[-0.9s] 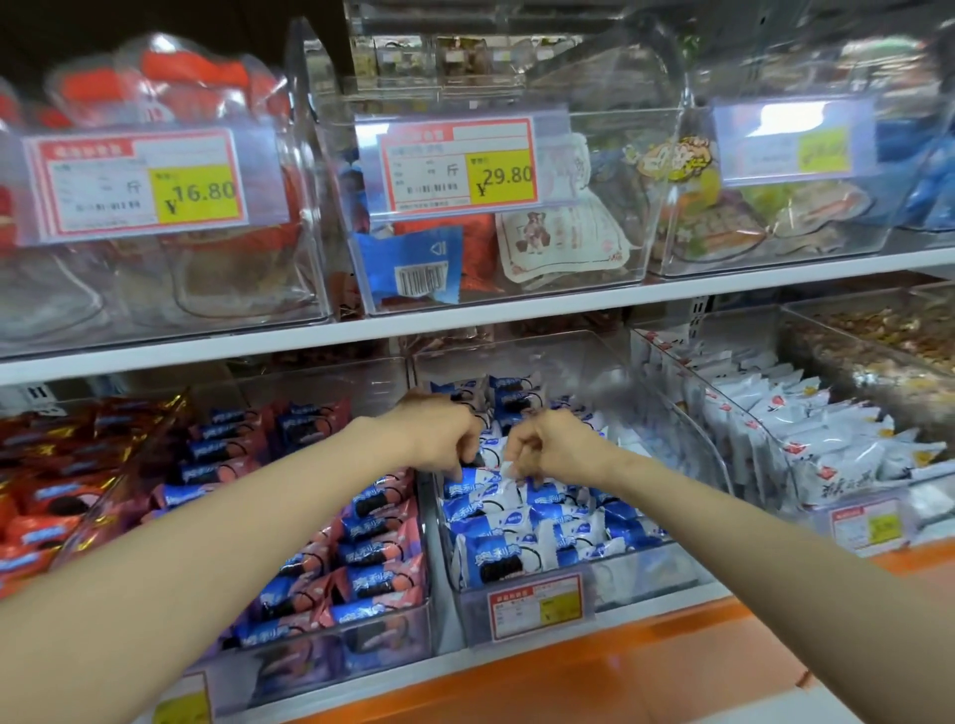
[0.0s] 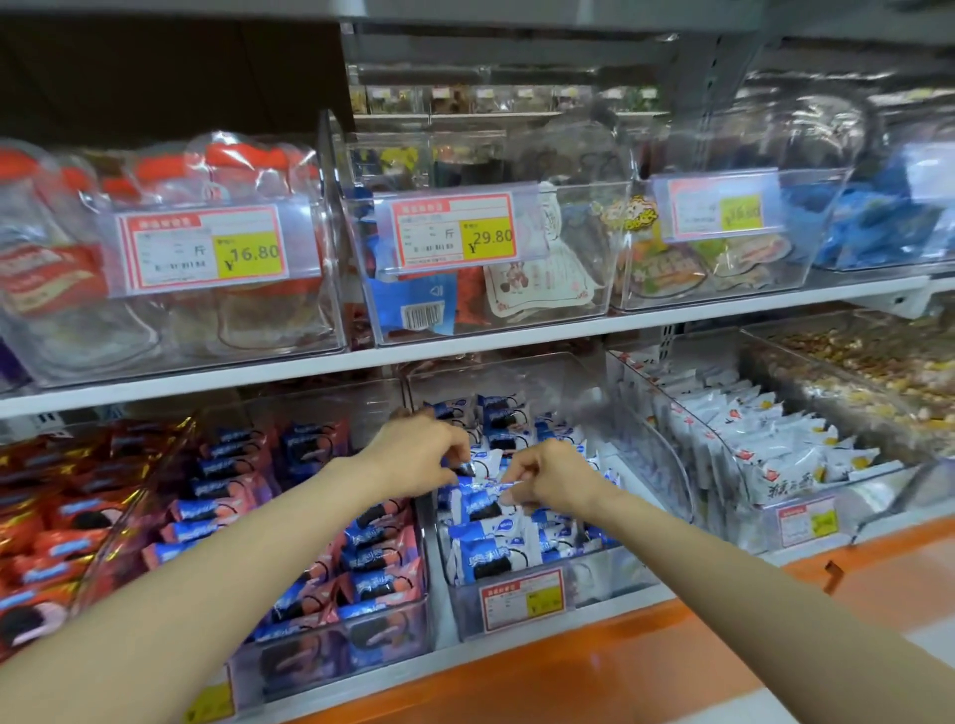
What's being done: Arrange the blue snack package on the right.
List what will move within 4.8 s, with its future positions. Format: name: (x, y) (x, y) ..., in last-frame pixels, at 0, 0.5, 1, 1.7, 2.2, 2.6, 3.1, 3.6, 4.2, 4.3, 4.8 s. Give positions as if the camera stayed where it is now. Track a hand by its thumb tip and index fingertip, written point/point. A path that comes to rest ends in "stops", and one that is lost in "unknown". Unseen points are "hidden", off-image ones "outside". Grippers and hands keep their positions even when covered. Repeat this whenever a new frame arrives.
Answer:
blue and white cookie packet: (486, 500) (538, 442) (515, 450) (520, 441) stops
blue and white cookie packet: (488, 530) (488, 530) (488, 530) (486, 524) (552, 449) (532, 465) (550, 457) (541, 479) (536, 485) (524, 464) (524, 464)
left hand: (461, 468)/(469, 449) (461, 465)/(465, 452) (478, 482)/(472, 460) (488, 489)/(484, 467) (485, 558)/(464, 526) (483, 514)/(470, 487) (556, 459)/(541, 433) (491, 500)/(482, 467) (474, 499)/(475, 459) (469, 481)/(477, 457) (486, 445)/(477, 430)
right hand: (499, 501)/(510, 494) (561, 431)/(554, 431) (516, 442)/(530, 433) (513, 516)/(508, 508) (562, 456)/(559, 437) (539, 464)/(532, 444) (561, 441)/(539, 423) (536, 483)/(540, 459) (528, 468)/(533, 441) (521, 505)/(508, 502) (512, 548)/(512, 555)

